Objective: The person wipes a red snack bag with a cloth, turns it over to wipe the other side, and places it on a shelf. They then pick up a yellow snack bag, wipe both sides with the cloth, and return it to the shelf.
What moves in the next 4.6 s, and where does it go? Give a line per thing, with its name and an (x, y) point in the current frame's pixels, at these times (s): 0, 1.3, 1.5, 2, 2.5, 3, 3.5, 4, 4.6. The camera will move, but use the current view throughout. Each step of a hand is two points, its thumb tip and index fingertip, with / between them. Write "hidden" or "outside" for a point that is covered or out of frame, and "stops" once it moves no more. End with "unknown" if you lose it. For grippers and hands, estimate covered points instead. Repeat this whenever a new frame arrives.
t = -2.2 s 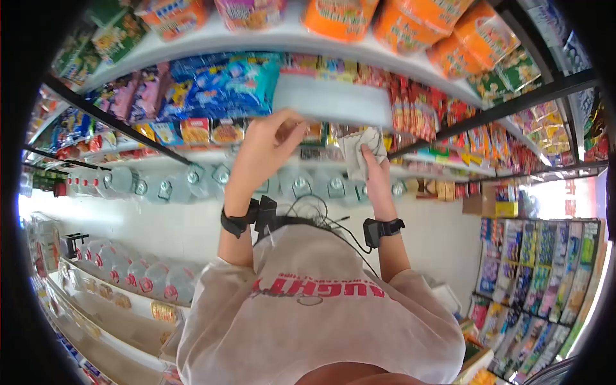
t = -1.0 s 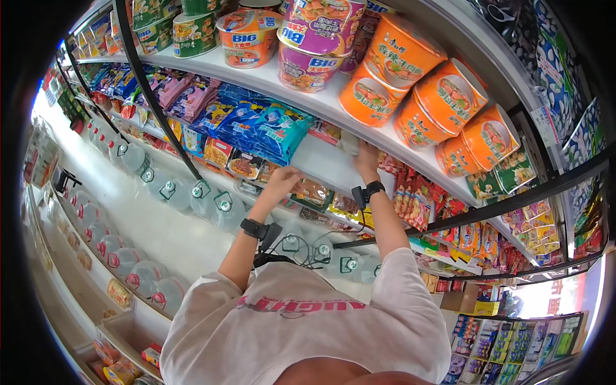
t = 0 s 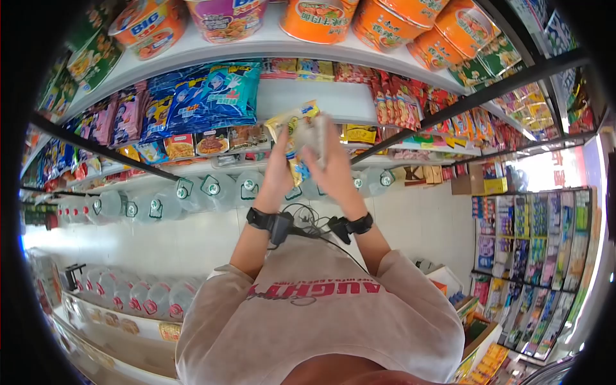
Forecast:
grey-white wiping cloth: (312, 138) (436, 258) (437, 267) (437, 277) (438, 268) (443, 266) (428, 269) (416, 275) (421, 270)
yellow snack bag: (292, 138) (418, 262) (418, 272) (423, 275) (411, 282) (420, 282) (397, 276) (395, 259) (424, 257)
left hand: (285, 130)/(301, 126) (422, 262)/(419, 247) (421, 273)/(421, 260) (425, 279)/(427, 254) (426, 275)/(424, 256) (430, 271)/(427, 261) (410, 252)/(409, 254) (396, 233)/(402, 234) (420, 273)/(417, 246)
right hand: (307, 154)/(323, 119) (435, 264)/(429, 253) (437, 270)/(431, 261) (436, 279)/(433, 267) (430, 273)/(449, 258) (440, 265)/(438, 250) (426, 271)/(425, 255) (423, 276)/(415, 260) (401, 278)/(412, 264)

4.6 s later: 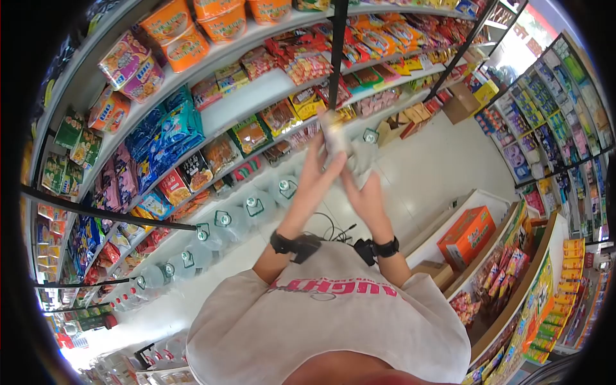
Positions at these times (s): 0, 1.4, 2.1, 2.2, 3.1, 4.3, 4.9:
grey-white wiping cloth: (359, 159) (324, 174) (471, 265) (476, 289) (472, 370) outside (490, 350)
yellow snack bag: (334, 138) (303, 166) (435, 263) (447, 279) (489, 356) outside outside
left hand: (336, 153)/(326, 135) (295, 183)/(297, 174) (430, 262)/(437, 253) (437, 277)/(443, 270) (487, 357)/(494, 352) (457, 384)/outside (483, 278)/(483, 278)
right hand: (341, 177)/(344, 158) (317, 168)/(317, 165) (465, 267)/(468, 260) (468, 289)/(470, 282) (470, 360)/(477, 378) outside (493, 348)/(496, 343)

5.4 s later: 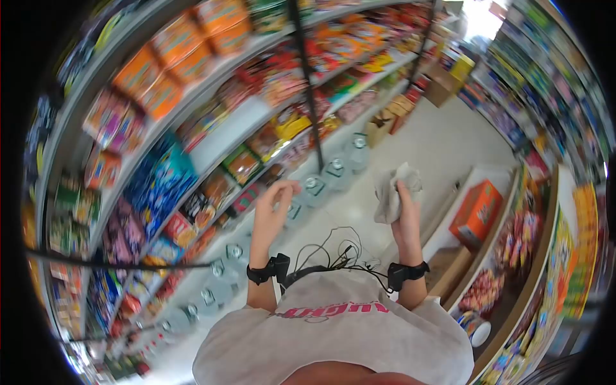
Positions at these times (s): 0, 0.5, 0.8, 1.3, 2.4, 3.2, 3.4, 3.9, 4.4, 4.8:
grey-white wiping cloth: (397, 193) (252, 152) (221, 114) (230, 103) (252, 141) (343, 137) (384, 150) (423, 175) (350, 188) (299, 220)
red snack bag: hidden hidden hidden hidden (231, 150) (321, 166) (360, 190) (398, 195) (323, 217) (273, 220)
left hand: (290, 188)/(296, 182) (212, 178)/(219, 175) (212, 157)/(218, 155) (222, 131)/(228, 131) (223, 147)/(227, 140) (329, 145)/(334, 143) (368, 167)/(371, 160) (393, 173)/(392, 176) (302, 196)/(312, 195) (247, 208)/(244, 200)
right hand: (400, 181)/(396, 171) (248, 156)/(250, 150) (222, 118)/(220, 106) (233, 108)/(230, 98) (240, 148)/(243, 148) (333, 137)/(333, 130) (374, 151)/(373, 144) (424, 173)/(411, 178) (339, 183)/(334, 181) (286, 227)/(287, 218)

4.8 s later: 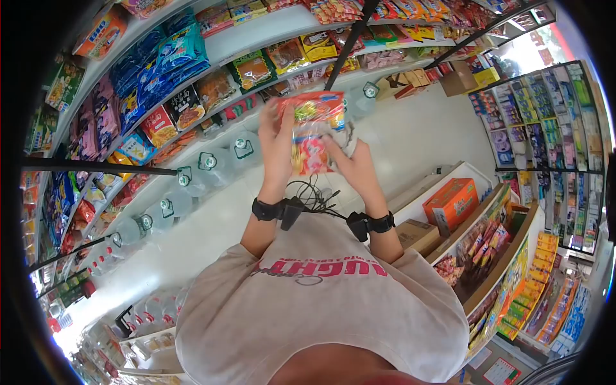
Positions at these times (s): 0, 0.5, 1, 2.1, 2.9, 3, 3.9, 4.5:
grey-white wiping cloth: (343, 141) (318, 160) (381, 162) (452, 188) (443, 179) (421, 186) (421, 177) (437, 203)
red snack bag: (311, 132) (293, 124) (340, 144) (424, 177) (418, 184) (403, 170) (406, 160) (415, 169)
left hand: (287, 108)/(280, 99) (271, 109)/(292, 106) (324, 115)/(337, 112) (424, 170)/(415, 143) (419, 155)/(425, 162) (398, 134)/(408, 141) (408, 152)/(411, 148) (413, 152)/(416, 147)
right hand: (327, 144)/(327, 136) (318, 172)/(312, 138) (365, 160)/(360, 158) (445, 177)/(446, 165) (438, 175)/(427, 165) (416, 189)/(409, 178) (408, 177)/(416, 163) (428, 198)/(429, 192)

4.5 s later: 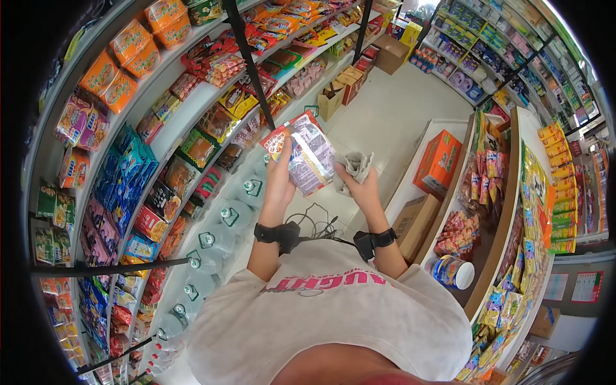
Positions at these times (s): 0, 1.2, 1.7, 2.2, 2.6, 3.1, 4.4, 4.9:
grey-white wiping cloth: (354, 167) (407, 170) (361, 166) (381, 193) (445, 277) (439, 365) (379, 163) (307, 98)
red snack bag: (303, 152) (389, 155) (367, 130) (368, 160) (469, 240) (475, 349) hidden hidden
left hand: (285, 141)/(295, 134) (392, 147)/(383, 142) (349, 107)/(364, 113) (364, 127)/(380, 141) (436, 230)/(438, 226) (454, 325)/(460, 323) (343, 153)/(351, 153) (289, 99)/(290, 100)
right hand: (337, 169)/(341, 162) (398, 166)/(396, 162) (360, 171)/(368, 147) (368, 192)/(378, 191) (441, 263)/(446, 257) (448, 358)/(450, 359) (393, 159)/(390, 152) (309, 86)/(305, 87)

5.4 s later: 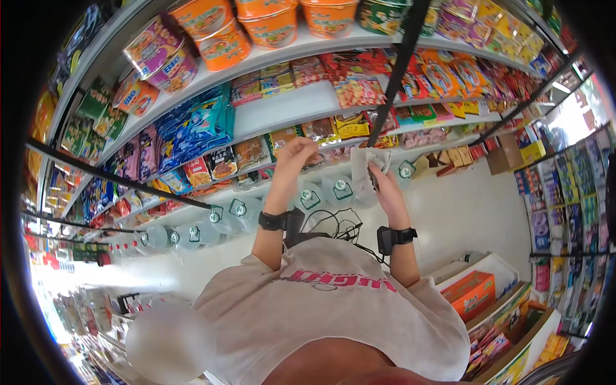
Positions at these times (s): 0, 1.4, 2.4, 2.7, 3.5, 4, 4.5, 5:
grey-white wiping cloth: (369, 169) (257, 100) (396, 175) (403, 192) (355, 224) (317, 239) (358, 277) (390, 306)
coral-pink snack bag with blue cartoon: hidden (237, 106) (368, 149) (376, 160) (340, 181) (294, 211) (337, 251) (403, 306)
left hand: (314, 145)/(317, 147) (232, 123)/(249, 120) (368, 143)/(373, 135) (374, 152)/(376, 141) (331, 179)/(333, 167) (283, 203)/(297, 197) (329, 228)/(344, 224) (389, 299)/(400, 286)
right hand: (372, 163)/(366, 159) (265, 104)/(254, 95) (380, 171)/(387, 163) (394, 189)/(396, 179) (346, 219)/(347, 206) (308, 235)/(325, 220) (337, 276)/(345, 267) (377, 313)/(397, 297)

